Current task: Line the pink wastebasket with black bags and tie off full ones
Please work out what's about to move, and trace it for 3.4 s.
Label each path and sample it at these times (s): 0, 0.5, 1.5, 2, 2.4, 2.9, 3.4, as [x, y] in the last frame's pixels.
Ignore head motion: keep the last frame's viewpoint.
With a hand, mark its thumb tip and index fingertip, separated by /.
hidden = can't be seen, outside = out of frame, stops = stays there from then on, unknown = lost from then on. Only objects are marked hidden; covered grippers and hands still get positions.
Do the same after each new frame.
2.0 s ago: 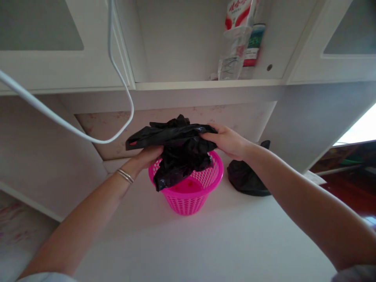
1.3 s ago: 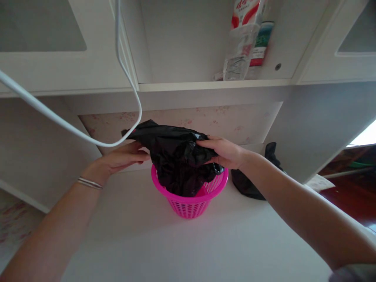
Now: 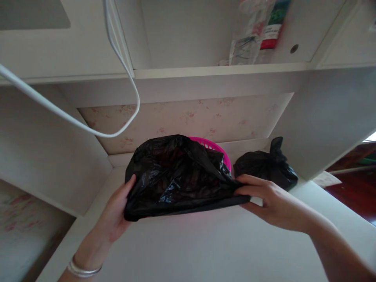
black plastic bin bag: [179, 180] [189, 175] [191, 172] [191, 174] [190, 179] [191, 178] [190, 183]
left hand: [139, 178]/[147, 174] [157, 179]/[156, 181] [163, 147]/[164, 148] [163, 150]/[165, 153] [166, 162]/[165, 165] [183, 165]/[183, 148] [174, 207]/[176, 200]
right hand: [239, 201]/[233, 199] [226, 176]/[228, 181] [219, 142]/[216, 145] unknown

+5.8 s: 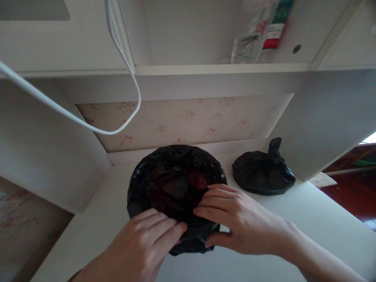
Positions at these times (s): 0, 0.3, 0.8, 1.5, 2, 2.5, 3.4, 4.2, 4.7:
black plastic bin bag: [177, 194] [176, 196] [175, 197] [178, 192] [173, 192] [186, 190] [187, 196] [188, 196] [189, 199]
pink plastic wastebasket: [178, 196] [177, 196] [176, 198] [179, 198] [174, 197] [186, 195] [186, 196] [187, 196] [188, 199]
left hand: [174, 235]/[191, 230] [135, 214]/[159, 214] [166, 228]/[180, 234] [185, 239]/[191, 231] [132, 216]/[146, 214] [172, 226]/[185, 221] [137, 197]/[147, 184] [123, 194]/[132, 182] [146, 206]/[149, 208]
right hand: [203, 244]/[194, 214] [212, 226]/[202, 205] [203, 260]/[191, 217] [199, 258]/[194, 224] [206, 231]/[201, 205] [194, 249]/[188, 220] [231, 180]/[220, 173] [238, 182]/[228, 171] [225, 204]/[225, 211]

